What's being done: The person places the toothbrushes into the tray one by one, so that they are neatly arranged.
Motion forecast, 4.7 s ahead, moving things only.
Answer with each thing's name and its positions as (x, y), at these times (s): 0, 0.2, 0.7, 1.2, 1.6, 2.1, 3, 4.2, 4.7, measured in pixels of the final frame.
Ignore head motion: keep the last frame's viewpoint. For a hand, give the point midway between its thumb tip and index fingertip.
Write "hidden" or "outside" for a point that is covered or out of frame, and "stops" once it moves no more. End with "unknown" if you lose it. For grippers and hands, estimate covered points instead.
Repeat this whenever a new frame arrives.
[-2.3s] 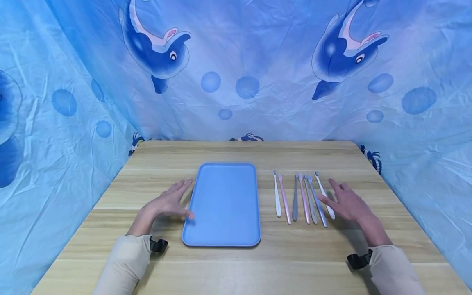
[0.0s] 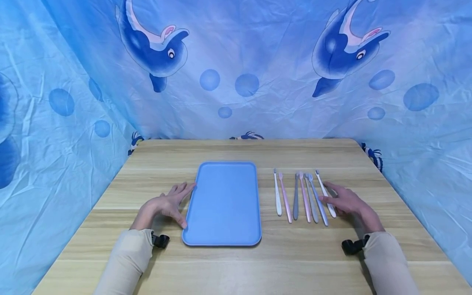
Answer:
white toothbrush: (326, 194) (326, 195) (326, 194) (327, 195) (328, 194) (330, 193) (309, 177) (265, 177) (247, 182)
right hand: (320, 190) (320, 190) (320, 191) (321, 191) (324, 190) (325, 189) (303, 173) (259, 172) (240, 176)

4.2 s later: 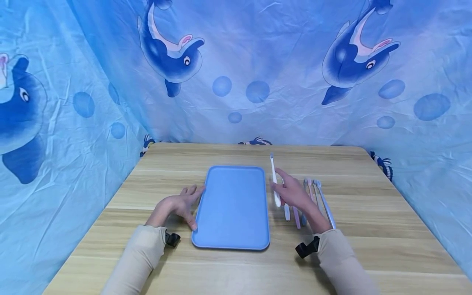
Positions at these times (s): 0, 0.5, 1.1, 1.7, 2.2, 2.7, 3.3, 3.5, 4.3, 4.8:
white toothbrush: (275, 180) (257, 185) (239, 190) (229, 193) (220, 197) (213, 198) (211, 198) stops
right hand: (268, 175) (250, 179) (231, 184) (221, 189) (210, 194) (204, 196) stops

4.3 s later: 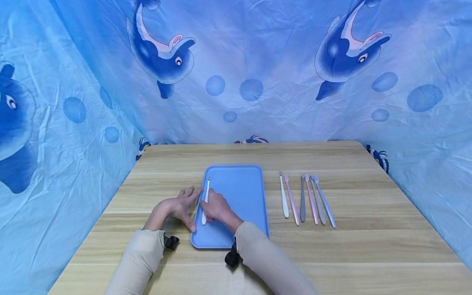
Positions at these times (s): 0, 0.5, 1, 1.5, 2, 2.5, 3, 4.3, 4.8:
right hand: (198, 200) (200, 200) (206, 192) (212, 187) (229, 180) (250, 176) (270, 173) (309, 174) (318, 177)

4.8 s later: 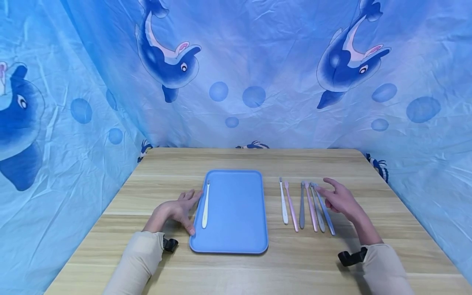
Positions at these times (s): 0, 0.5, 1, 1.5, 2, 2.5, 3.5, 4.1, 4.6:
right hand: (318, 183) (321, 190) (322, 197) (323, 202) stops

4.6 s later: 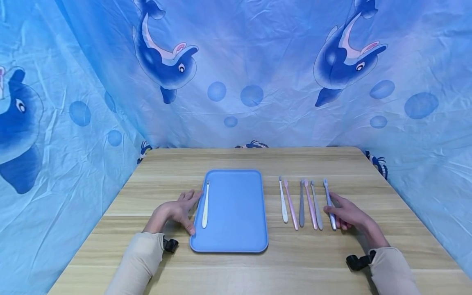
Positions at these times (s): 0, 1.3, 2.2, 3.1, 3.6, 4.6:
light blue toothbrush: (330, 205) (317, 194) (299, 187) (285, 182) (275, 183) (251, 184)
right hand: (325, 202) (311, 190) (294, 184) (279, 178) (269, 179) (244, 180)

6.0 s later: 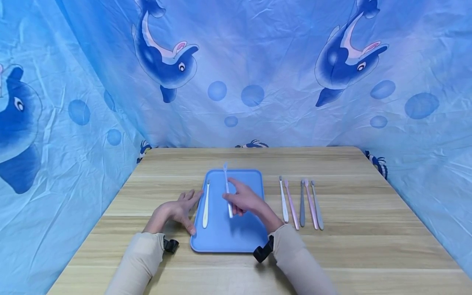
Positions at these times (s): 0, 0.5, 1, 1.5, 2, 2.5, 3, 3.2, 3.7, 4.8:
light blue toothbrush: (228, 191) (222, 195) (218, 197) (216, 199) (213, 201) stops
right hand: (220, 187) (215, 192) (211, 194) (208, 195) (206, 198) (206, 200) (207, 199) (208, 199) (209, 199) (214, 185)

